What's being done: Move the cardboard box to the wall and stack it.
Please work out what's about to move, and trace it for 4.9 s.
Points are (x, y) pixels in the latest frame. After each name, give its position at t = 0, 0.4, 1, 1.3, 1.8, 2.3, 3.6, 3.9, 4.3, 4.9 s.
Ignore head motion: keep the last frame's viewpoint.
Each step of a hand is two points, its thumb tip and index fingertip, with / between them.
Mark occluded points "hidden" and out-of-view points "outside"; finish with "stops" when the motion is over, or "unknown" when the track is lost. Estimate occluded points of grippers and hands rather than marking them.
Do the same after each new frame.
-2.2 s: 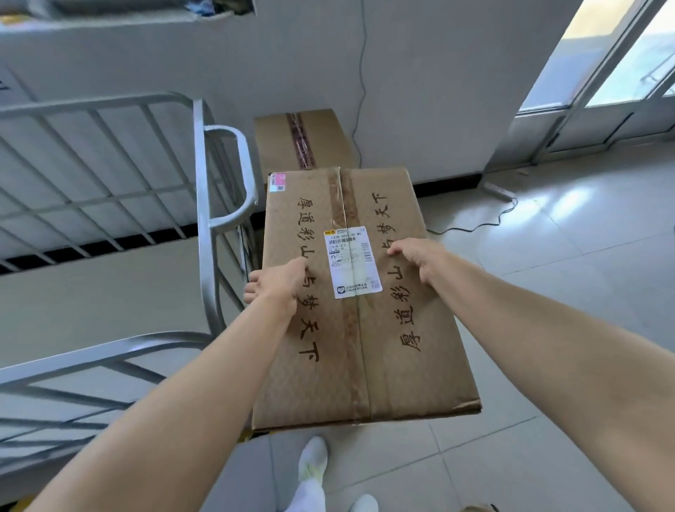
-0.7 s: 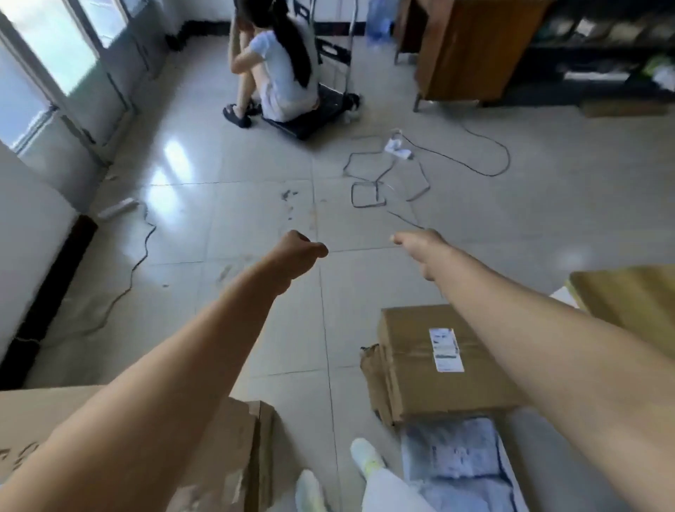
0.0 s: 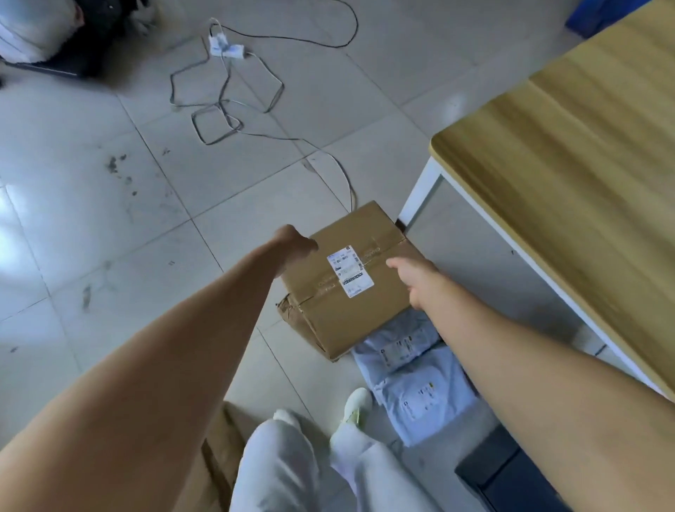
square CHANDO cardboard box with white label: (353, 280) (353, 280) (355, 281) (312, 248) (3, 179) outside outside outside outside outside
left hand: (315, 247)/(301, 252) (324, 244)/(312, 244) (333, 240)/(309, 231) (273, 218)/(244, 216) outside outside outside outside outside outside
right hand: (383, 261)/(397, 269) (381, 271)/(387, 282) (390, 267)/(396, 296) (347, 223)/(360, 246) (37, 109)/(119, 123) outside outside outside outside outside

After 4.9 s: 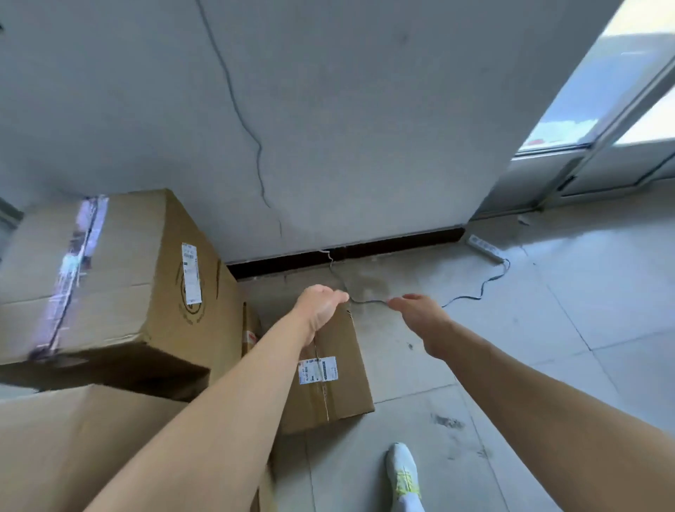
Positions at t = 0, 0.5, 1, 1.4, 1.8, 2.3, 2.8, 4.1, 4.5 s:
wrinkled cardboard box: outside outside outside outside outside outside outside outside (493, 490)
left hand: (348, 296)/(341, 296) outside unknown
right hand: (387, 297)/(394, 299) outside unknown

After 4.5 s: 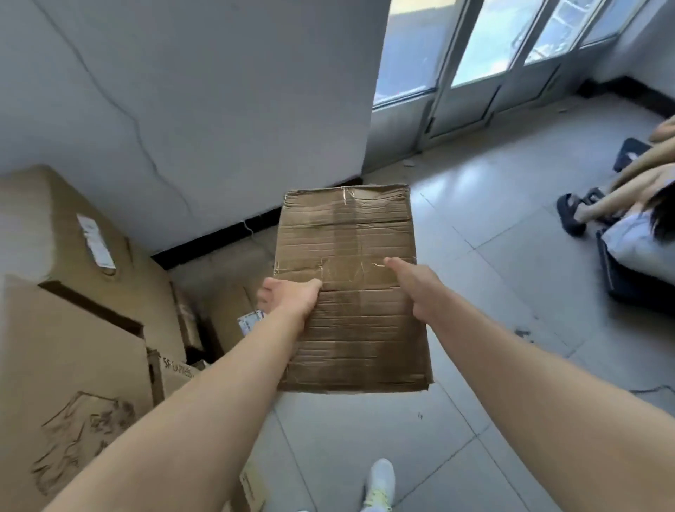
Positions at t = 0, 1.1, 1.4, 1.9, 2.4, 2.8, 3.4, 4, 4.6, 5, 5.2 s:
wrinkled cardboard box: (350, 287) (356, 372) (368, 351) (341, 295) (328, 297) (317, 293) stops
left hand: (319, 280)/(273, 284) (330, 357)/(301, 352) (346, 349)/(318, 345) (334, 315)/(329, 316) (328, 309)/(321, 308) (357, 304)/(347, 300) (511, 312)/(494, 308) outside outside outside outside
right hand: (381, 252)/(395, 269) (371, 346)/(384, 354) (382, 331)/(393, 338) (354, 288)/(367, 285) (347, 294)/(351, 291) (372, 299)/(383, 294) (512, 331)/(528, 336) outside outside outside outside

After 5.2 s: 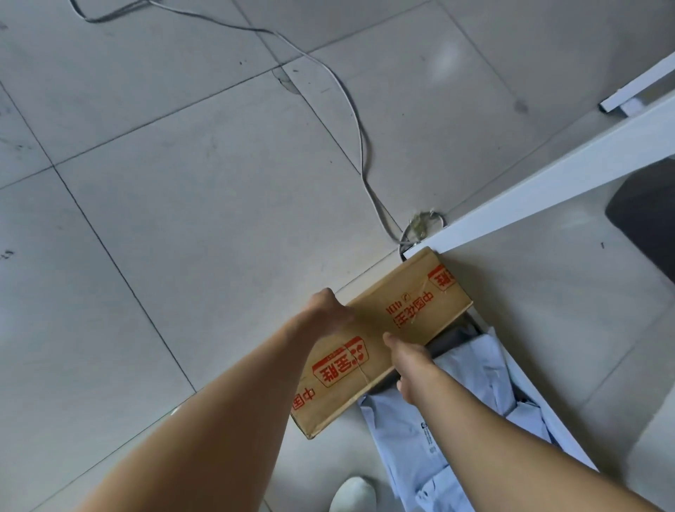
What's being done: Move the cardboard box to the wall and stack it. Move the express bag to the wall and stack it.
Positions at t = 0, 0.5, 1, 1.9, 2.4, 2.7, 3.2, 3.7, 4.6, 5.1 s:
long narrow cardboard box with red print: (374, 340) (340, 329) outside outside outside outside outside outside outside hidden
left hand: (350, 308)/(334, 300) (315, 317)/(304, 313) unknown
right hand: (386, 333)/(393, 349) (341, 299)/(352, 319) unknown

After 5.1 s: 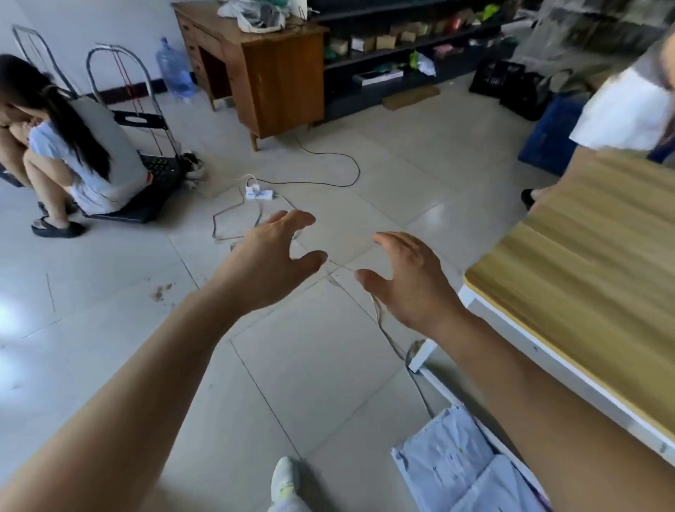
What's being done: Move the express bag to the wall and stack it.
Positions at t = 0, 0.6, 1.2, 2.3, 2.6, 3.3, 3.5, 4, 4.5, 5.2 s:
gray plastic express bag: (504, 491) (504, 491) (504, 491) (504, 491) (504, 491) outside outside (447, 476) (445, 473) (454, 476)
left hand: (326, 249)/(316, 214) (540, 356)/(536, 316) (662, 447)/(633, 390) outside/(497, 488) outside/(490, 494) (486, 511)/(477, 493) (492, 507)/(495, 510) (427, 442)/(422, 436) (445, 449)/(426, 452) (448, 447)/(442, 457)
right hand: (356, 267)/(373, 231) (567, 403)/(599, 375) outside outside outside outside outside (468, 480)/(480, 491) (465, 477)/(460, 482) (474, 478)/(465, 476)

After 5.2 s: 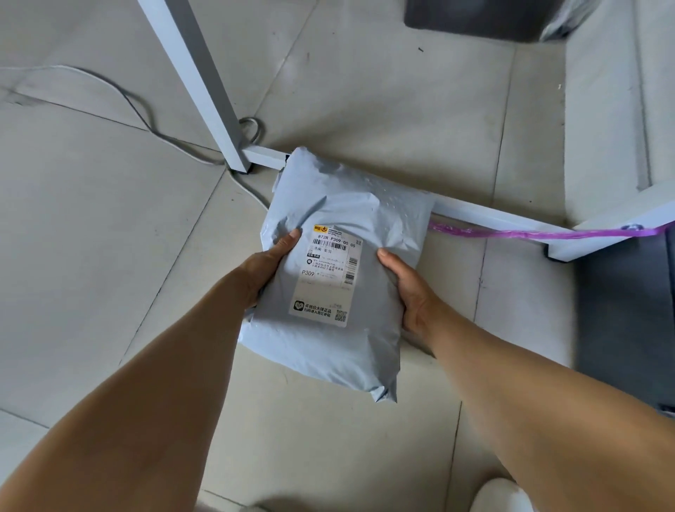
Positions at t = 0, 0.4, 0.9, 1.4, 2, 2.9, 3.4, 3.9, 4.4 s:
gray plastic express bag: (335, 274) (265, 217) hidden hidden hidden hidden hidden hidden hidden
left hand: (302, 229)/(313, 259) (194, 177)/(238, 220) unknown
right hand: (374, 254)/(359, 263) (334, 173)/(329, 189) unknown

